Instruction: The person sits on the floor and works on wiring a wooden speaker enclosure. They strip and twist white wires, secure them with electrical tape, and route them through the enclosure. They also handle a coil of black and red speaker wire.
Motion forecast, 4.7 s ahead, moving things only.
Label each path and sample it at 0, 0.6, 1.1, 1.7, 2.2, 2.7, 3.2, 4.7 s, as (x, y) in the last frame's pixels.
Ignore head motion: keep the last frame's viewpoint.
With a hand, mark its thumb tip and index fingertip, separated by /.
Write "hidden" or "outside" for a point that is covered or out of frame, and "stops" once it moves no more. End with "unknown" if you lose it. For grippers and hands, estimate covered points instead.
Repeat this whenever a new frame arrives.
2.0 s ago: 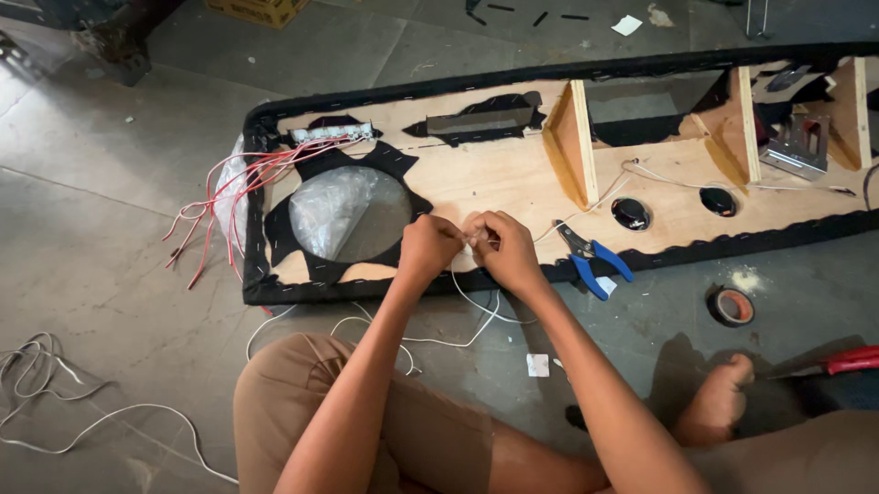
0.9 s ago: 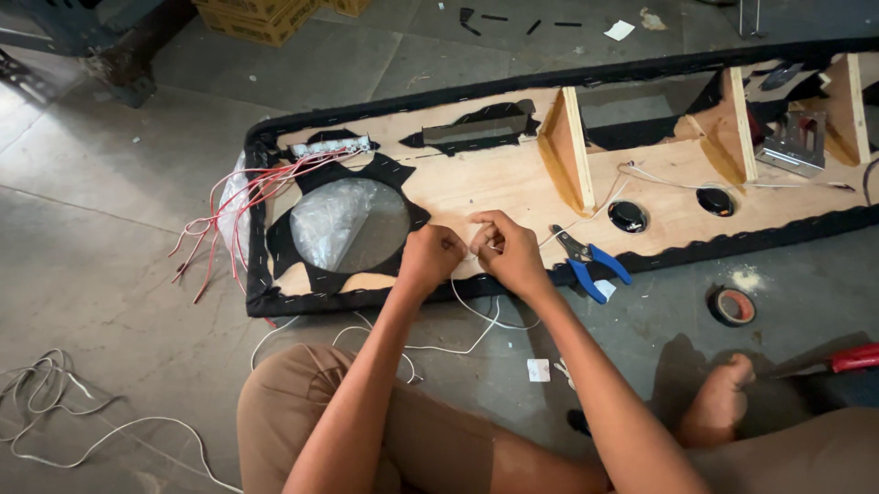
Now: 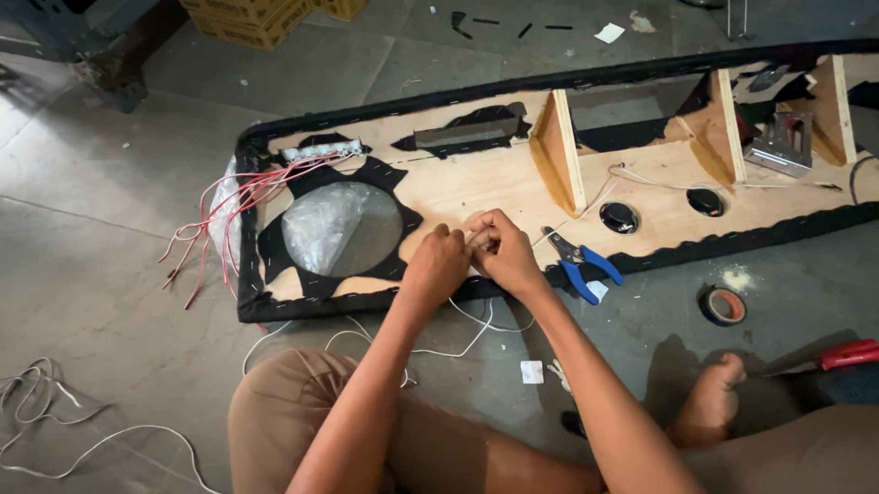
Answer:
left hand: (466, 256)/(455, 258) (458, 252)/(453, 245) (459, 254)/(460, 243) (453, 238)/(453, 222) (451, 252)/(454, 250) (456, 249)/(453, 247) (455, 249)/(458, 246) (451, 253)/(452, 253)
right hand: (471, 249)/(472, 229) (469, 254)/(469, 238) (468, 255)/(469, 242) (468, 252)/(471, 238) (469, 247)/(467, 239) (471, 252)/(463, 248) (478, 249)/(473, 252) (477, 253)/(477, 234)

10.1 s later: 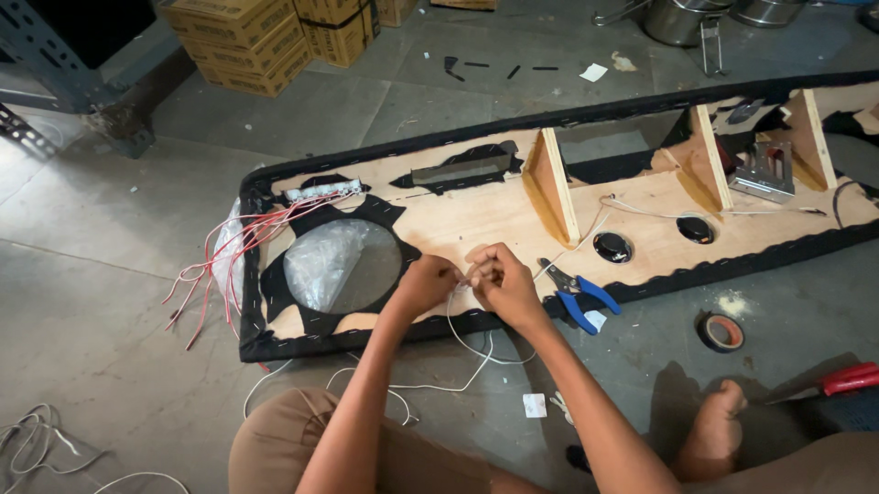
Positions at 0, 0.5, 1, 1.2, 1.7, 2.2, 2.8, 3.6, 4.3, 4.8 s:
black electrical tape roll: (721, 332) (721, 332) (721, 332) (721, 332) (721, 332) (721, 332) (715, 318) (512, 277) (521, 282) (518, 285)
thin white wire: (459, 339) (460, 342) (461, 342) (458, 340) (462, 335) (474, 344) (485, 351) (494, 357) stops
left hand: (455, 275)/(458, 278) (459, 286)/(462, 288) (457, 272)/(443, 274) (445, 278)/(448, 283) (445, 276)/(445, 280) (437, 262)/(436, 256) (457, 278)/(450, 262) (493, 257)/(497, 251) (505, 275)/(493, 255) (496, 278)/(491, 270)
right hand: (476, 279)/(477, 262) (477, 277)/(484, 256) (471, 290)/(466, 280) (467, 299)/(460, 289) (479, 305)/(465, 289) (497, 268)/(490, 260) (700, 329)/(722, 318) (519, 300)/(513, 281) (530, 304)/(523, 271) (522, 275)/(527, 287)

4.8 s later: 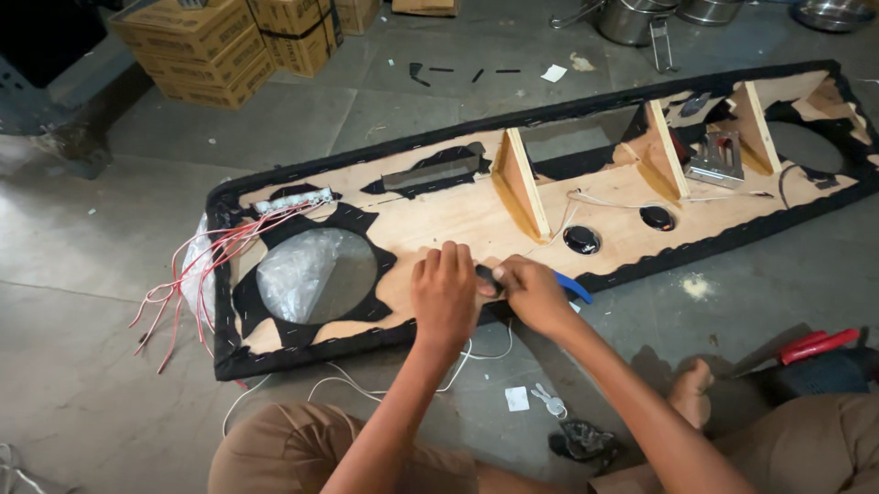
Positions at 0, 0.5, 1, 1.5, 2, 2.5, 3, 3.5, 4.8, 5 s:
black electrical tape roll: (489, 280) (479, 287) (482, 289) (496, 280) (486, 276) (484, 277) (484, 281) (509, 254) (502, 269) (504, 269)
left hand: (469, 275)/(463, 267) (471, 267)/(475, 265) (468, 282)/(468, 272) (468, 285)/(469, 284) (455, 286)/(457, 278) (474, 293)/(464, 283) (467, 286)/(469, 285) (481, 294)/(487, 288) (478, 292)/(489, 280) (484, 290)/(493, 274)
right hand: (495, 271)/(500, 282) (492, 282)/(491, 281) (495, 295)/(494, 290) (517, 302)/(506, 285) (506, 294)/(481, 273) (499, 293)/(483, 273) (501, 294)/(482, 272) (512, 272)/(501, 240) (521, 289)/(499, 266) (521, 281)/(501, 262)

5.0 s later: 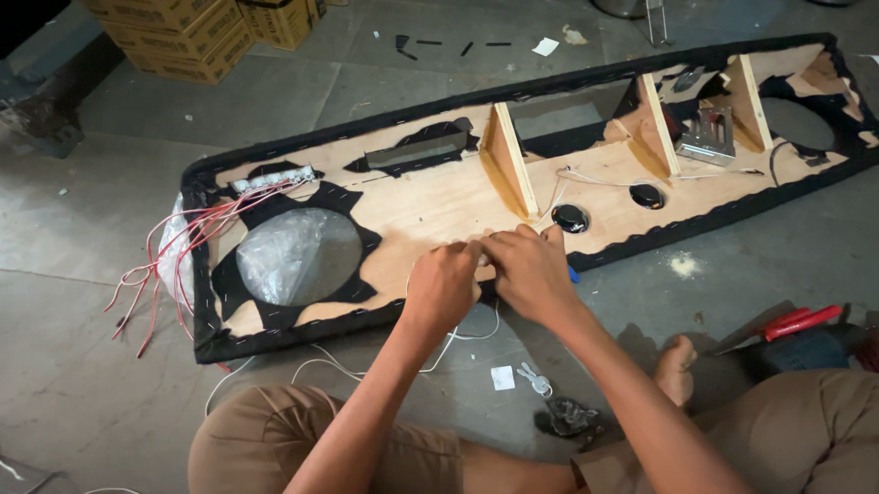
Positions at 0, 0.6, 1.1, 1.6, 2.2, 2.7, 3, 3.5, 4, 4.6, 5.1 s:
black electrical tape roll: (486, 252) hidden hidden (594, 230) stops
thin white wire: (464, 338) (464, 338) (424, 323) (429, 324) (425, 326) (405, 306) (401, 307) (399, 305) (399, 306) (389, 308) (385, 309)
small piece of black tape: hidden hidden hidden (455, 235) (468, 242) (437, 229) (413, 246) (416, 237) (407, 248) (403, 247) (414, 252)
left hand: (467, 274)/(476, 257) (562, 343)/(565, 325) (425, 231)/(430, 232) (450, 249)/(463, 237) (474, 254)/(458, 184) (389, 248)/(392, 245) (404, 259)/(405, 259) (411, 259)/(411, 266) (407, 260)/(409, 269) (409, 258)/(407, 270) (391, 245)/(390, 242)
right hand: (504, 265)/(484, 245) (542, 223)/(542, 203) (563, 240)/(583, 208) (460, 244)/(454, 253) (479, 229)/(474, 228) (445, 232)/(436, 221) (419, 252)/(409, 243) (424, 246)/(412, 236) (419, 252)/(404, 247) (419, 260)/(405, 247) (429, 269)/(416, 257)

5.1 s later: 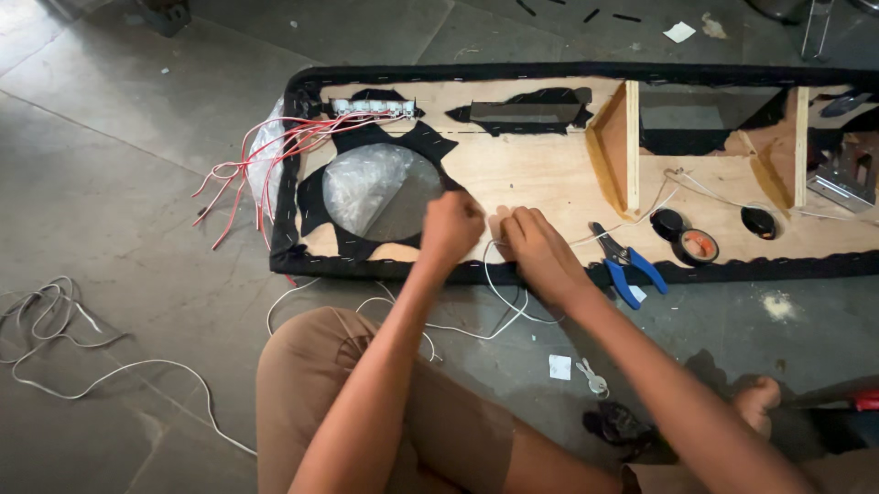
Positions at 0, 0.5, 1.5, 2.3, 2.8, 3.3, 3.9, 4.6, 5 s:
left hand: (478, 216)/(476, 213) (496, 235)/(504, 231) (495, 225)/(499, 226) (511, 235)/(497, 226) (493, 222)/(496, 224) (506, 224)/(488, 208) (501, 233)/(504, 227) (490, 227)/(497, 223) (495, 234)/(501, 231)
right hand: (518, 250)/(510, 235) (521, 234)/(530, 210) (513, 234)/(511, 226) (513, 219)/(515, 220) (520, 232)/(513, 198) (518, 236)/(513, 227) (522, 232)/(520, 219) (507, 245)/(503, 234) (519, 226)/(518, 220)

